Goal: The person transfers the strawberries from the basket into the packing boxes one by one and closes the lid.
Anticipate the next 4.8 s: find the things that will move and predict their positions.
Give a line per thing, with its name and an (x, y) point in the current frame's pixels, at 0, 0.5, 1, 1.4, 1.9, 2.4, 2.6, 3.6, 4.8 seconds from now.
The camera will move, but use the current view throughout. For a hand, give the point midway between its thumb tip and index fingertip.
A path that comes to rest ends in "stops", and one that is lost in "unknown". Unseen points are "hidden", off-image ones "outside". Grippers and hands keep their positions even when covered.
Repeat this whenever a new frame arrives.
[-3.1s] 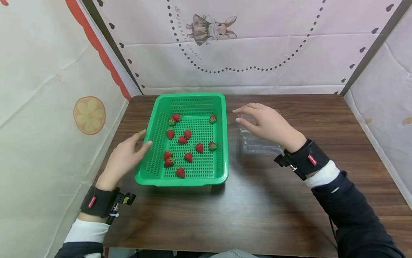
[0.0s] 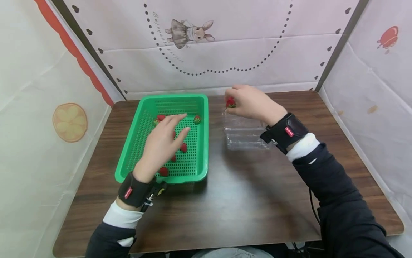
red strawberry: (230, 103) (266, 105) (266, 112) (268, 123) (266, 140) hidden hidden hidden hidden
clear plastic clamshell box: (245, 131) (245, 131) (248, 131) (251, 135) (250, 137) (248, 138) (248, 138) (248, 139) (246, 141)
left hand: (181, 123) (230, 132) (228, 143) (229, 152) (229, 160) (229, 164) (229, 164) (228, 162) (137, 151)
right hand: (218, 109) (252, 110) (253, 116) (254, 128) (253, 141) (252, 143) (251, 144) (250, 141) (200, 122)

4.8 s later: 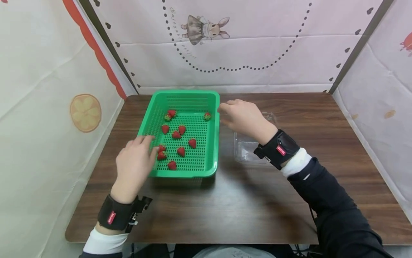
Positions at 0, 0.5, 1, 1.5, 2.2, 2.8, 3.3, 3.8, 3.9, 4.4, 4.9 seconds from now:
red strawberry: (192, 143) (192, 143) (192, 143) (192, 143) (193, 144) (192, 143) (191, 127) (215, 117) (220, 116) (243, 116) (257, 124)
left hand: (149, 143) (129, 151) (127, 153) (126, 154) (126, 153) (126, 154) (127, 152) (156, 140) (164, 138) (202, 135) (227, 144)
right hand: (212, 118) (189, 124) (181, 131) (184, 141) (185, 147) (183, 144) (182, 130) (205, 120) (210, 119) (234, 118) (247, 126)

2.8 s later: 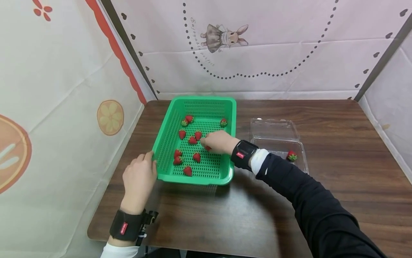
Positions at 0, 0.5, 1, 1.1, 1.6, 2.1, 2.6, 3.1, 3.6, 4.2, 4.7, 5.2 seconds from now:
red strawberry: (208, 148) (208, 133) (232, 123) (237, 122) (260, 122) (276, 131) (281, 140) (285, 148) (284, 151) stops
left hand: (146, 156) (147, 155) (174, 144) (182, 143) (219, 140) (244, 151) (252, 162) (250, 167) (249, 166) (249, 166) (251, 165) (239, 151)
right hand: (199, 149) (199, 135) (222, 126) (227, 125) (251, 124) (265, 132) (270, 142) (274, 148) (272, 150) (273, 148) (273, 146) (260, 136)

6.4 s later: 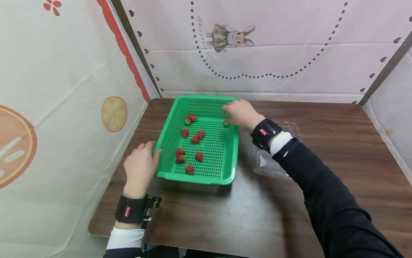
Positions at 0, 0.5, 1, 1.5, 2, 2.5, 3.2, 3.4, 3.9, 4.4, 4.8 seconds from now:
red strawberry: (227, 123) (227, 123) hidden hidden hidden (219, 118) (231, 107) (239, 104) (259, 111) (269, 124) (273, 139)
right hand: (216, 118) (213, 117) (212, 118) (216, 122) (216, 122) (211, 118) (221, 109) (228, 108) (246, 115) (258, 128) (262, 141)

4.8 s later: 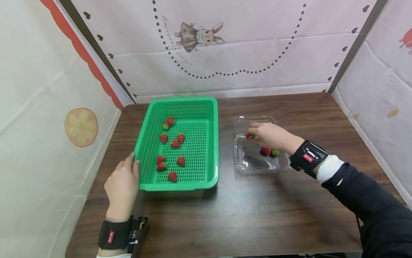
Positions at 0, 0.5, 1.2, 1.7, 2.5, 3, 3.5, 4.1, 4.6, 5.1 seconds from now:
red strawberry: (250, 136) (254, 145) hidden hidden (256, 150) stops
right hand: (240, 139) (244, 147) (246, 152) (245, 153) (225, 126) (179, 117) (160, 121) (161, 133) (168, 141) (170, 140)

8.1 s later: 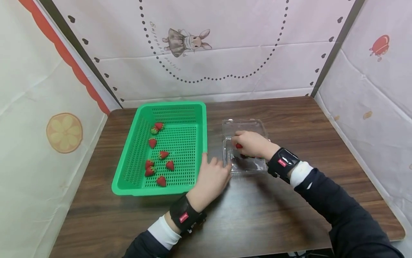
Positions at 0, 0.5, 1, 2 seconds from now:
red strawberry: (239, 145) (239, 153) stops
right hand: (227, 148) (228, 156) stops

